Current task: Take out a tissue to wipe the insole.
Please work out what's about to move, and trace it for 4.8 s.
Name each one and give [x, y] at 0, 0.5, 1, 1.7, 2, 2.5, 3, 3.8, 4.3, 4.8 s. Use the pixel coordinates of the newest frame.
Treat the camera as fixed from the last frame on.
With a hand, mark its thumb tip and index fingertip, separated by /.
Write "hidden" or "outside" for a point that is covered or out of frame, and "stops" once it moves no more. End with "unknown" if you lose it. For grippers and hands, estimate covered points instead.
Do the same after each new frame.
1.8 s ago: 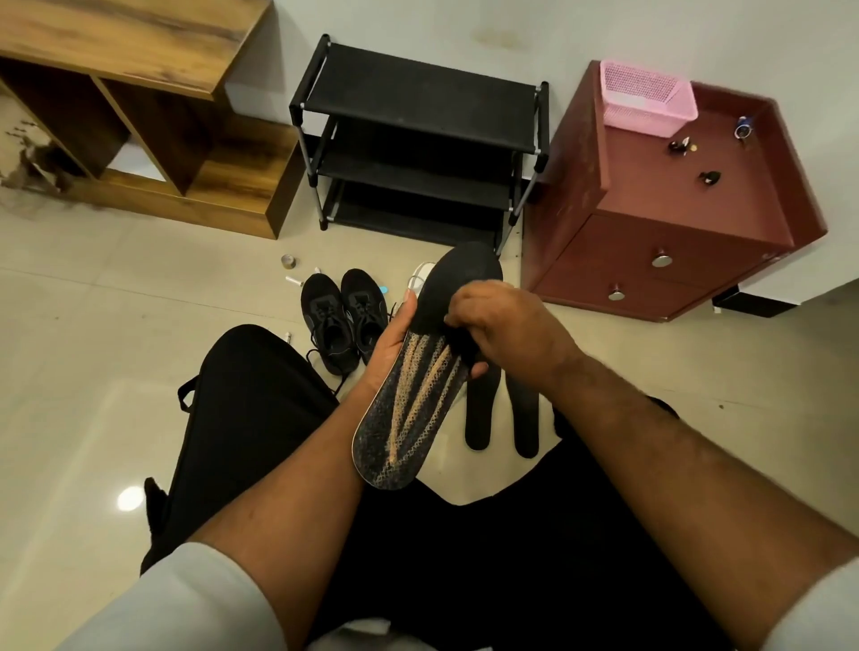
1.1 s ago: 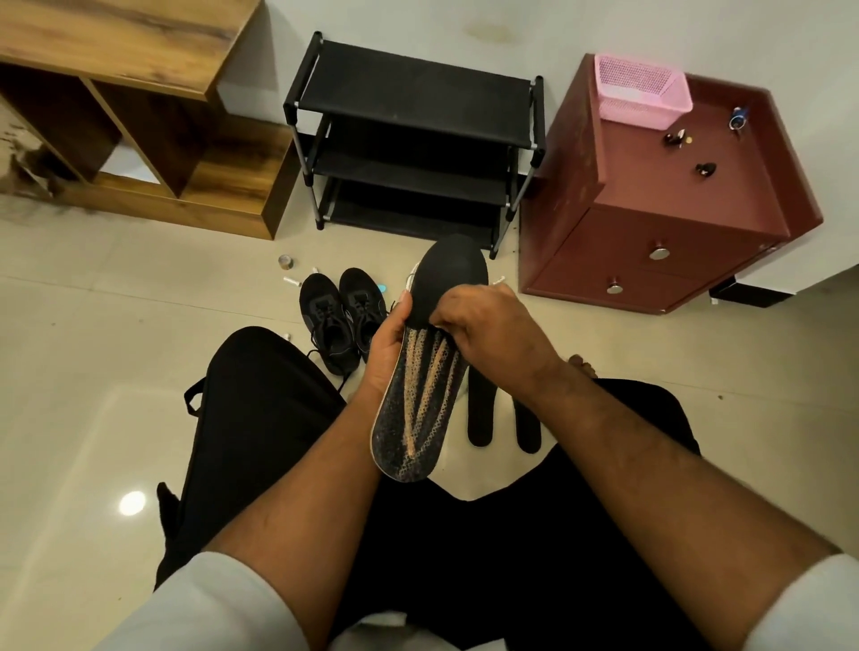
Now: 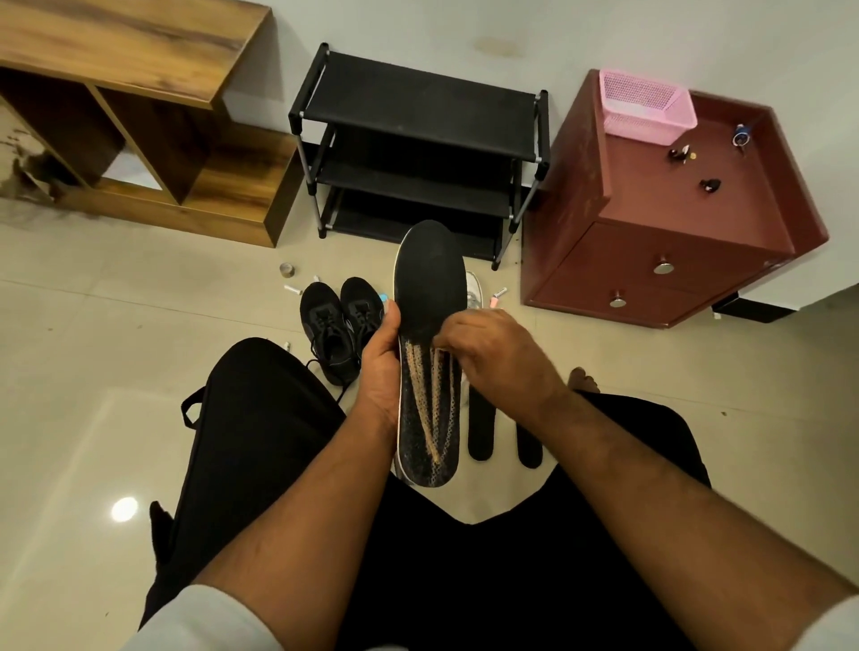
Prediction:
black insole with white edge: [429, 352] [429, 352] [432, 355] [428, 345] [431, 352] [432, 348] [424, 346] [429, 353] [420, 344] [404, 334]
left hand: [403, 303]/[456, 311] [397, 304]/[455, 319] [411, 315]/[451, 324] [401, 309]/[450, 324] [410, 309]/[448, 319] [406, 310]/[445, 318] [398, 313]/[444, 328] [416, 317]/[453, 327] [398, 313]/[444, 323] [380, 302]/[434, 306]
right hand: [445, 347]/[431, 347] [432, 360]/[417, 360] [424, 336]/[411, 337] [404, 392]/[394, 391] [419, 330]/[410, 333] [408, 358]/[402, 360] [408, 383]/[398, 381] [438, 346]/[431, 349] [431, 364]/[425, 365] [427, 378]/[419, 379]

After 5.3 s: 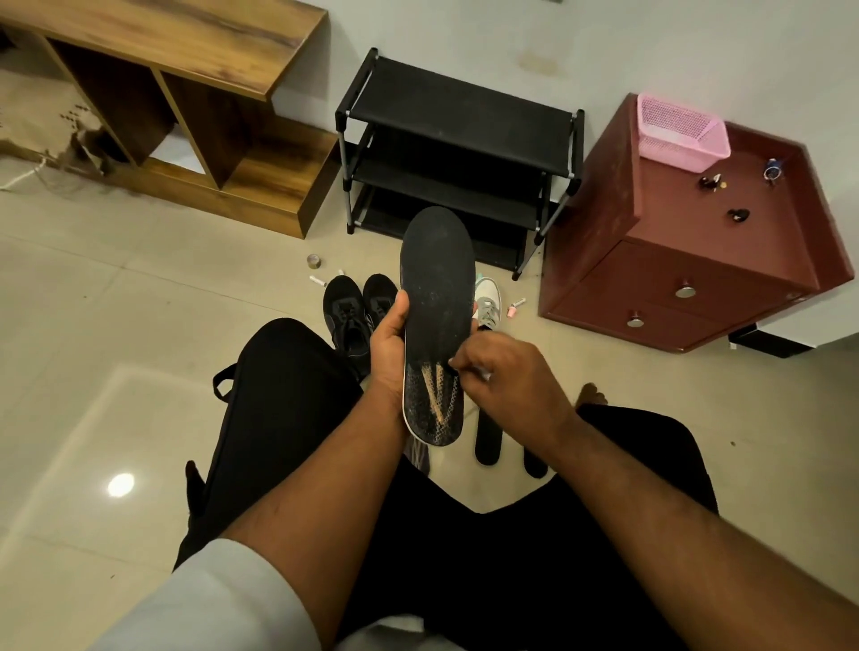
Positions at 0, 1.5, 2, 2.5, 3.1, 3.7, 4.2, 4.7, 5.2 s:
black insole with white edge: [436, 326] [453, 316] [460, 305] [455, 305] [451, 308] [436, 305] [427, 301] [416, 300] [415, 304]
folded white tissue: hidden hidden [496, 318] [479, 315] [470, 335] [475, 374] [474, 383] [466, 381] [461, 366]
left hand: [411, 294]/[466, 302] [424, 296]/[479, 305] [437, 289]/[495, 303] [435, 293]/[493, 303] [426, 295]/[490, 309] [405, 290]/[481, 303] [396, 287]/[468, 298] [381, 289]/[452, 290] [381, 293]/[457, 289]
right hand: [460, 372]/[453, 368] [465, 317]/[458, 323] [483, 310]/[481, 287] [470, 312]/[465, 299] [463, 337]/[460, 334] [461, 377]/[470, 366] [466, 382]/[484, 375] [464, 379]/[475, 379] [460, 363]/[466, 361]

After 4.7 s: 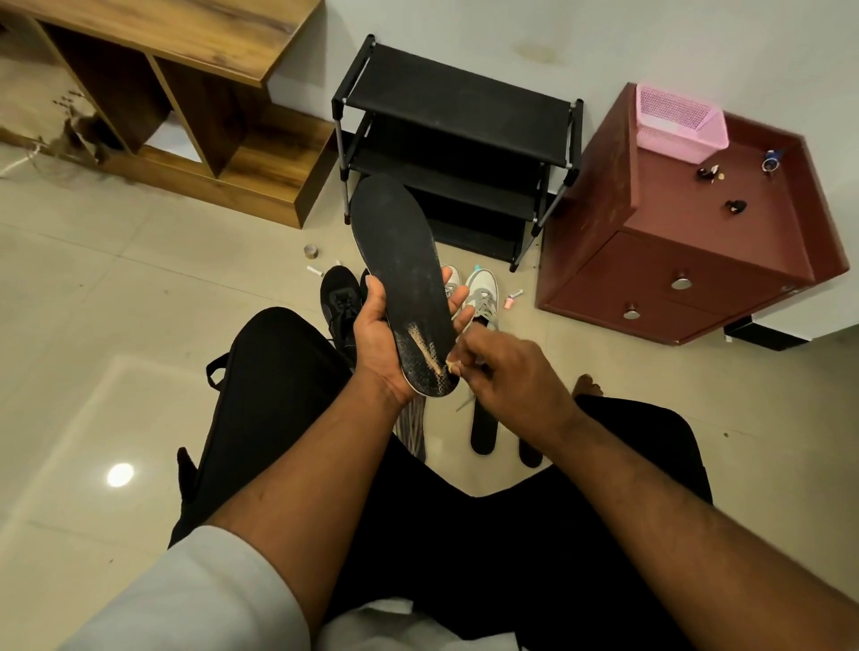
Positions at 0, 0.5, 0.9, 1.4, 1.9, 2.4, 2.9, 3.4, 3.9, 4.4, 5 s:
black insole with white edge: [409, 286] [408, 290] [413, 290] [403, 290] [397, 291] [419, 295] [433, 291] [446, 294] [436, 299] [435, 294] [444, 291]
folded white tissue: [458, 365] [453, 350] [454, 355] [439, 384] [431, 375] [426, 353] [434, 329] [441, 330] [440, 388] [447, 373] [446, 343]
left hand: [375, 275]/[446, 276] [375, 278]/[450, 275] [381, 277]/[457, 277] [374, 277]/[447, 270] [371, 278]/[446, 274] [389, 284]/[466, 291] [402, 282]/[477, 297] [421, 287]/[481, 303] [406, 286]/[478, 300] [406, 283]/[481, 301] [415, 286]/[479, 301]
right hand: [456, 363]/[466, 363] [453, 347]/[458, 345] [456, 353]/[462, 351] [438, 383]/[441, 376] [431, 376]/[433, 369] [423, 352]/[428, 347] [423, 328]/[431, 321] [427, 328]/[436, 320] [434, 388]/[447, 382] [444, 371]/[453, 365] [444, 339]/[453, 334]

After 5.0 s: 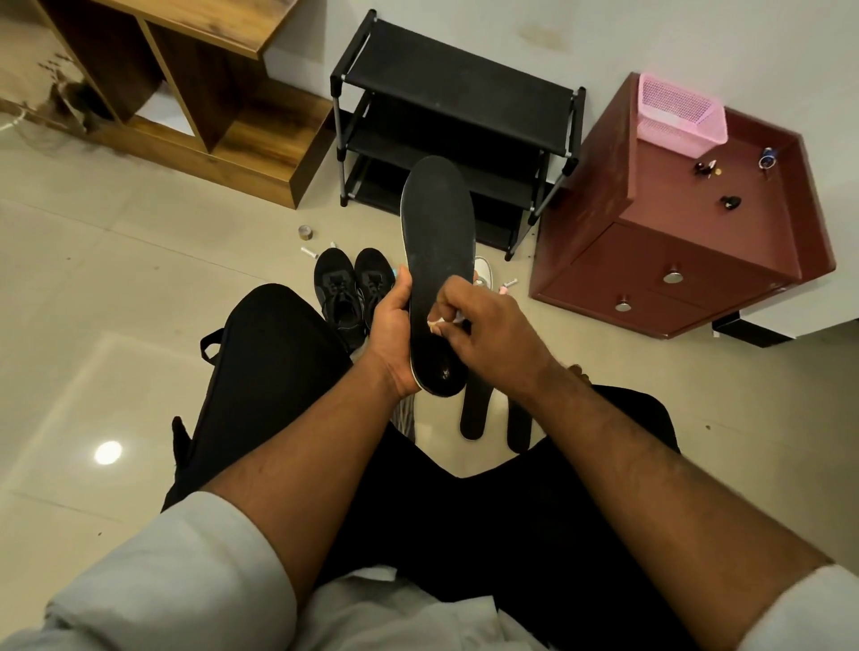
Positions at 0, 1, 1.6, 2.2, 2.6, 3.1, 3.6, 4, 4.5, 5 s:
black insole with white edge: [439, 274] [428, 264] [426, 254] [418, 256] [411, 255] [403, 266] [392, 276] [431, 288] [423, 277] [424, 275]
folded white tissue: [439, 325] [460, 341] [462, 309] [432, 329] [443, 358] [457, 368] [445, 370] [440, 349] [445, 363] [458, 355]
left hand: [410, 268]/[473, 285] [399, 259]/[479, 277] [400, 255]/[465, 271] [392, 255]/[462, 277] [384, 251]/[453, 269] [375, 263]/[450, 271] [363, 266]/[433, 277] [406, 278]/[468, 305] [394, 268]/[464, 289] [396, 267]/[469, 289]
right hand: [437, 321]/[446, 316] [445, 346]/[446, 329] [449, 297]/[449, 295] [418, 324]/[410, 321] [428, 352]/[425, 348] [442, 361]/[438, 357] [429, 363]/[425, 360] [426, 344]/[419, 341] [431, 358]/[424, 357] [445, 349]/[441, 344]

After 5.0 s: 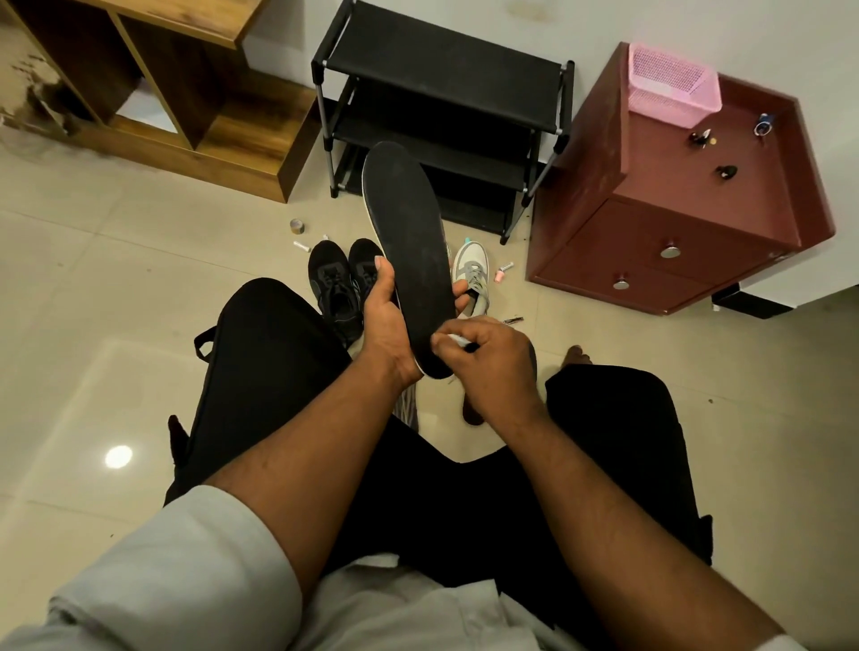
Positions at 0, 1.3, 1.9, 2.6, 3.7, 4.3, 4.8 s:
black insole with white edge: [415, 260] [433, 264] [437, 268] [443, 279] [426, 277] [433, 288] [439, 296]
folded white tissue: [452, 340] [480, 301] [483, 328] [482, 324] [464, 345] [459, 299] [456, 286]
left hand: [386, 253]/[461, 272] [400, 247]/[473, 274] [403, 250]/[468, 269] [401, 243]/[474, 279] [376, 244]/[476, 278] [387, 245]/[456, 268] [399, 251]/[460, 272]
right hand: [439, 334]/[435, 329] [464, 298]/[463, 282] [469, 328]/[467, 308] [473, 321]/[464, 307] [461, 344]/[450, 330] [460, 301]/[453, 291] [466, 284]/[452, 281]

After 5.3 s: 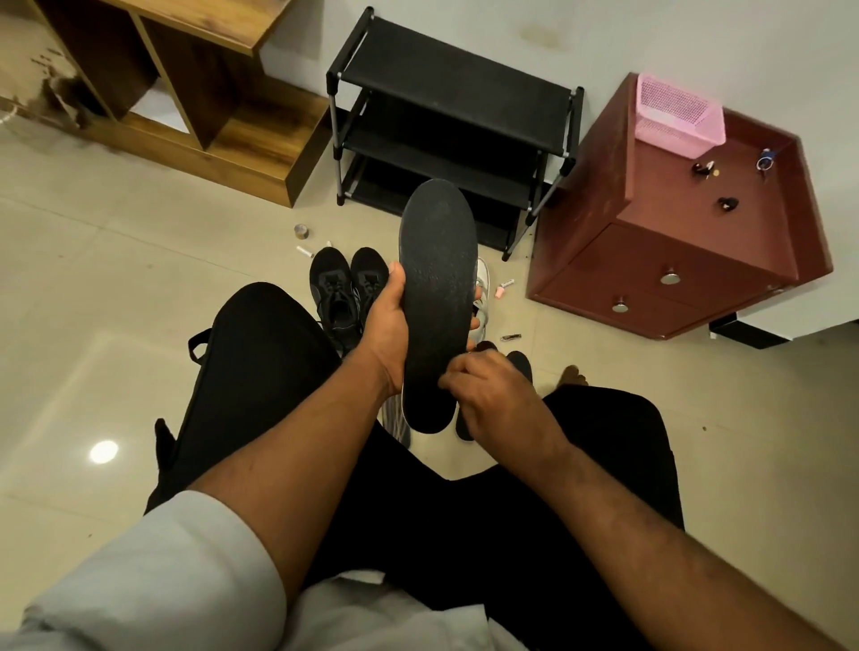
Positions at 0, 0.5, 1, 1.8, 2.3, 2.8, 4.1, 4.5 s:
black insole with white edge: [436, 305] [447, 317] [448, 311] [446, 314] [428, 287] [417, 302] [421, 303] [427, 306]
folded white tissue: [467, 284] [476, 264] [473, 301] [461, 274] [462, 362] [441, 357] hidden hidden
left hand: [391, 261]/[464, 286] [414, 267]/[483, 295] [415, 263]/[479, 289] [429, 265]/[488, 292] [423, 270]/[459, 265] [358, 250]/[453, 263] [366, 251]/[457, 269] [374, 252]/[458, 271]
right hand: [458, 389]/[438, 383] [485, 259]/[470, 253] [483, 304]/[467, 300] [475, 276]/[460, 272] [455, 364]/[443, 352] [438, 350]/[438, 341] [425, 358]/[412, 350] [428, 349]/[417, 343]

